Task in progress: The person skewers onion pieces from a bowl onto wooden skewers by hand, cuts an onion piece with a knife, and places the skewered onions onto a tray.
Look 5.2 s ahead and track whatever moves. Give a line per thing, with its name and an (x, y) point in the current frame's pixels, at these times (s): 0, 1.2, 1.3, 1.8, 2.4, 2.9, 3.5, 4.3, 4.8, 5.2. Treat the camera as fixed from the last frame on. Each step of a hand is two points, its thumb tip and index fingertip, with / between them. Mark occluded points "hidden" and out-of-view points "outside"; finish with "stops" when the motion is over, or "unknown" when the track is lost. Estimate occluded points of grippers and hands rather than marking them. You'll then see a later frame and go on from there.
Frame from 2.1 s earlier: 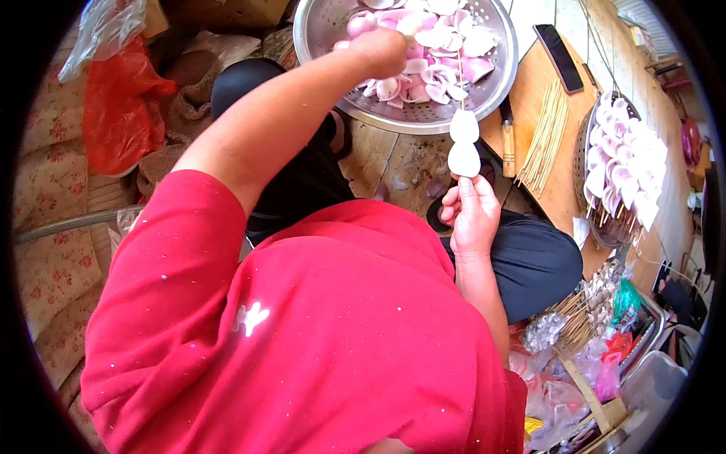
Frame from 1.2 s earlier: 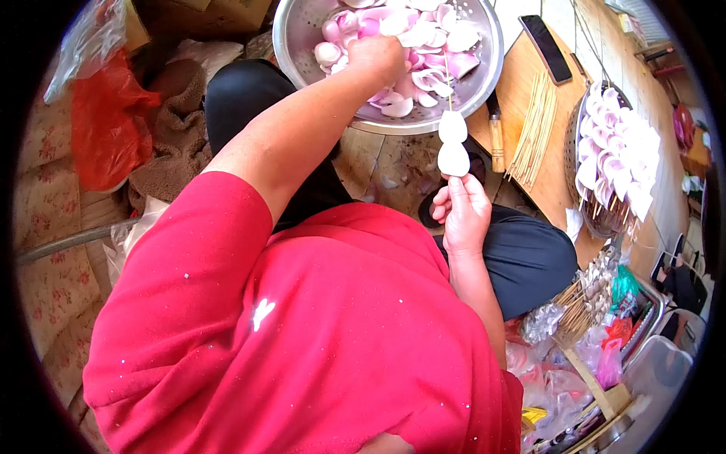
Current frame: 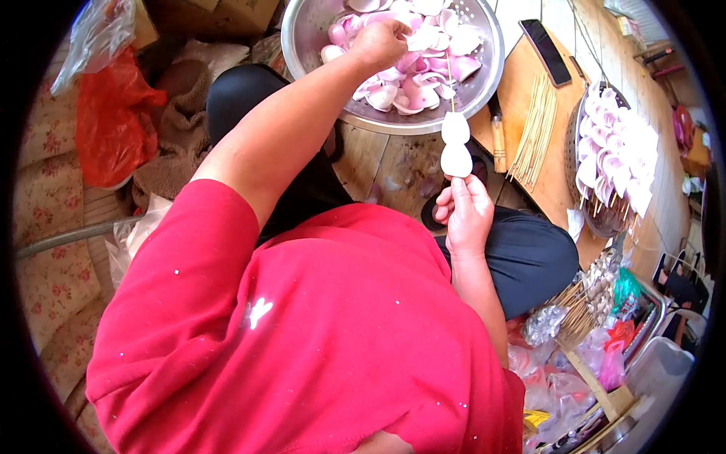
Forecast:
wooden skewer with onion pieces: (456, 129) (473, 126) (472, 126) (471, 126) (469, 127) (470, 127) (470, 126) (453, 110) (433, 103) (433, 103)
left hand: (406, 51)/(411, 39) (435, 71)/(445, 51) (435, 76)/(445, 55) (417, 100)/(406, 93) (420, 70)/(426, 61) (417, 67)/(430, 63) (413, 64)/(406, 55) (399, 13)/(398, 11) (402, 40)/(397, 27) (410, 44)/(411, 29)
right hand: (459, 177)/(447, 176) (473, 172)/(462, 170) unknown

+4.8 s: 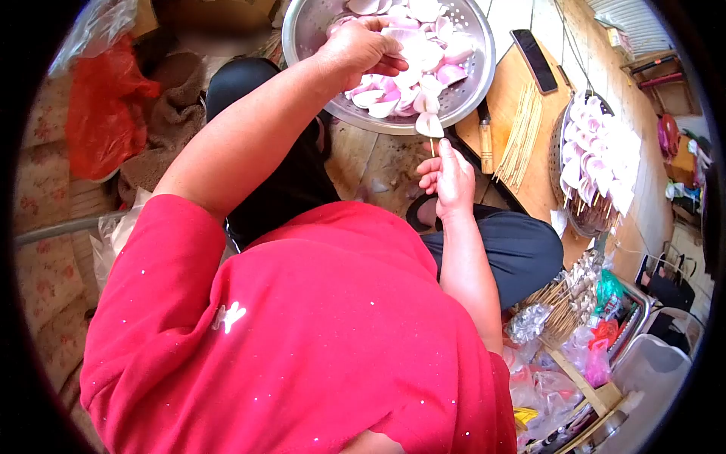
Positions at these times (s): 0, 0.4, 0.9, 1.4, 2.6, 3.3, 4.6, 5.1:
wooden skewer with onion pieces: (427, 106) (427, 106) (427, 106) (449, 110) (438, 136) (431, 142) (444, 134) (453, 114)
small pale onion piece: hidden hidden hidden (428, 55) (429, 47) (429, 57) (447, 102) (454, 90)
left hand: (402, 43)/(397, 31) (410, 48)/(411, 34) (386, 49)/(398, 42) (421, 58)/(418, 52) (425, 41)/(425, 40) (427, 59)/(429, 53) (445, 107)/(443, 99) (417, 37)/(410, 29)
right hand: (446, 140)/(426, 148) (455, 145)/(438, 151) (451, 146)/(436, 151) (446, 154)/(440, 153) (438, 191)/(436, 188) (433, 193)/(431, 190) (444, 185)/(440, 180) (456, 157)/(448, 155)

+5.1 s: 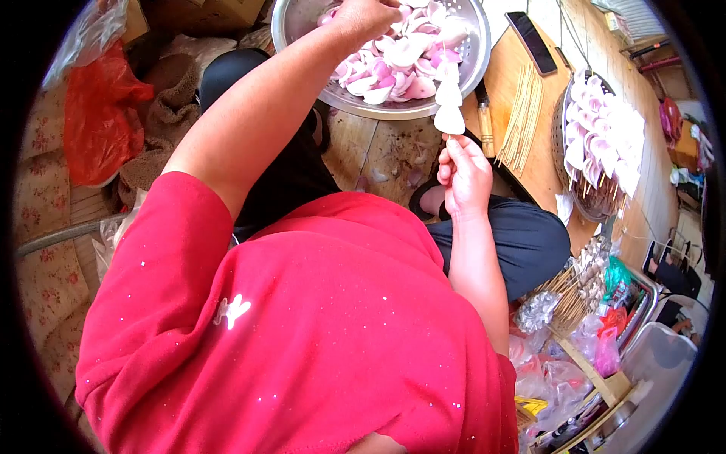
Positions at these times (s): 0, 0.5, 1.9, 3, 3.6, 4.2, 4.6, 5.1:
knife with wooden handle: (484, 108) (485, 107) (417, 115) (400, 90) (395, 106) (396, 109) (404, 105) (453, 86)
small pale onion piece: (449, 73) (433, 70) stops
trimmed pale pink onion piece: hidden (403, 54) (391, 55) (369, 55) (364, 47) (357, 40) (370, 65) (365, 58)
left hand: (408, 20)/(400, 13) (397, 47)/(393, 45) (390, 56)/(388, 48) (366, 52)/(367, 44) (364, 50)/(353, 41) (352, 41)/(353, 41) (368, 66)/(370, 67) (362, 59)/(363, 57)
right hand: (454, 139)/(446, 138) (481, 132)/(487, 132) (424, 149)/(415, 136) (408, 122)/(396, 113) (403, 143)/(397, 127) (403, 144)/(397, 129) (409, 137)/(401, 125) (446, 117)/(446, 105)

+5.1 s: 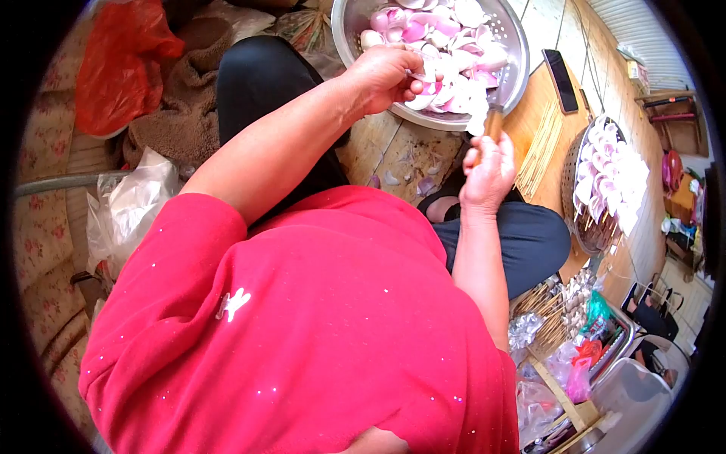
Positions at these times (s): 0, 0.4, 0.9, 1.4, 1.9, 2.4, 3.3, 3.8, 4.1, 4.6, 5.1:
wooden skewer with onion pieces: (476, 107) (476, 107) (476, 107) (476, 107) (476, 107) (476, 107) (476, 107) (476, 107) (476, 107) (457, 130) (447, 137)
knife with wooden handle: (496, 110) (517, 139) stops
small pale onion piece: (474, 90) (474, 90) (474, 90) (474, 90) (474, 90) (474, 90) (474, 90) (474, 90) (474, 90) (456, 104) (444, 108)
trimmed pale pink onion piece: (427, 66) (446, 78) (472, 86) (476, 153) (469, 171) (461, 171) (437, 161) (430, 88) (427, 57) (429, 48) (429, 45)
left hand: (424, 66)/(425, 64) (441, 65)/(455, 71) (461, 84)/(471, 77) (462, 156)/(474, 139) (448, 185)/(467, 163) (444, 190)/(467, 164) (432, 157)/(441, 152) (433, 88)/(439, 81) (427, 56)/(427, 45) (426, 48)/(426, 41) (421, 43)/(420, 37)
right hand: (487, 137)/(487, 126) (503, 153)/(508, 155) (514, 155)/(525, 147) (467, 173)/(471, 167) (460, 177)/(459, 177) (457, 175)/(456, 175) (453, 183)/(449, 187) (437, 190)/(447, 171) (480, 151)/(473, 146) (461, 188)/(454, 181) (451, 199)/(444, 190)

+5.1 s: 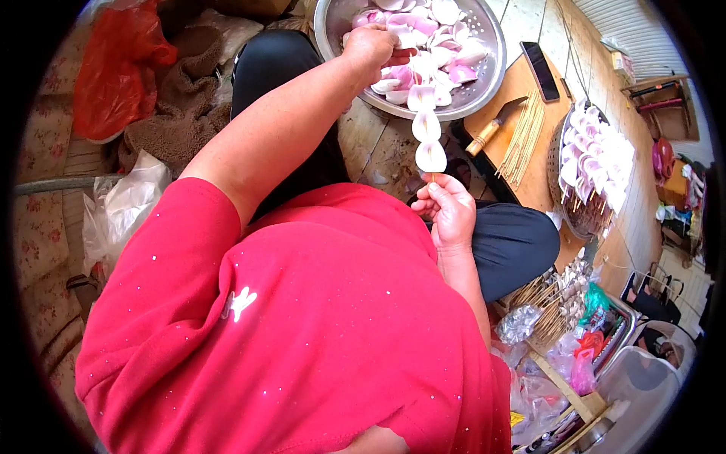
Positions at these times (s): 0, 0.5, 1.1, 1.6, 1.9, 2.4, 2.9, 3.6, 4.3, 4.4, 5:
wooden skewer with onion pieces: (427, 126) (423, 127) (420, 124) (425, 122) (425, 121) (422, 119) (460, 122) (628, 204) (612, 186) stops
small pale onion piece: (422, 99) (418, 99) (417, 96) (423, 94) (422, 94) (421, 92) (473, 98) (645, 205) hidden hidden hidden
trimmed pale pink onion piece: (405, 41) (407, 39) (413, 45) (422, 66) (421, 66) (420, 65) (472, 70) (646, 189) hidden hidden hidden
left hand: (398, 40)/(397, 35) (401, 41)/(400, 32) (411, 53)/(407, 45) (417, 74)/(418, 67) (419, 71)/(418, 66) (416, 68)/(412, 59) (434, 61)/(428, 64) (432, 80)/(426, 77) (429, 84)/(427, 81) (426, 73)/(426, 69) (420, 30)/(419, 27)
right hand: (434, 184)/(426, 177) (429, 184)/(422, 178) (424, 182)/(416, 177) (425, 181)/(416, 174) (425, 178)/(417, 173) (424, 177)/(417, 171) (453, 185)/(447, 175) (620, 242)/(620, 231) (613, 237)/(604, 232) (599, 234)/(592, 229) (406, 184)/(416, 187)

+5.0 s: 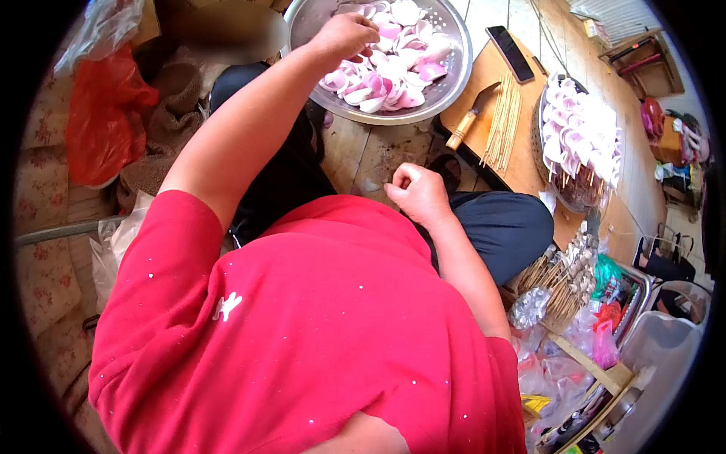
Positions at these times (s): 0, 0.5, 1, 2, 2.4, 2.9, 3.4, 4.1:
left hand: (378, 38)/(378, 34) (389, 77)/(386, 73) (383, 46)/(385, 41) (348, 57)/(346, 51) (350, 74)/(348, 68) (385, 52)/(380, 43) (365, 98)/(362, 85) (349, 20)/(339, 10)
right hand: (390, 188)/(400, 189) (394, 196)/(395, 175) (389, 189)/(390, 170) stops

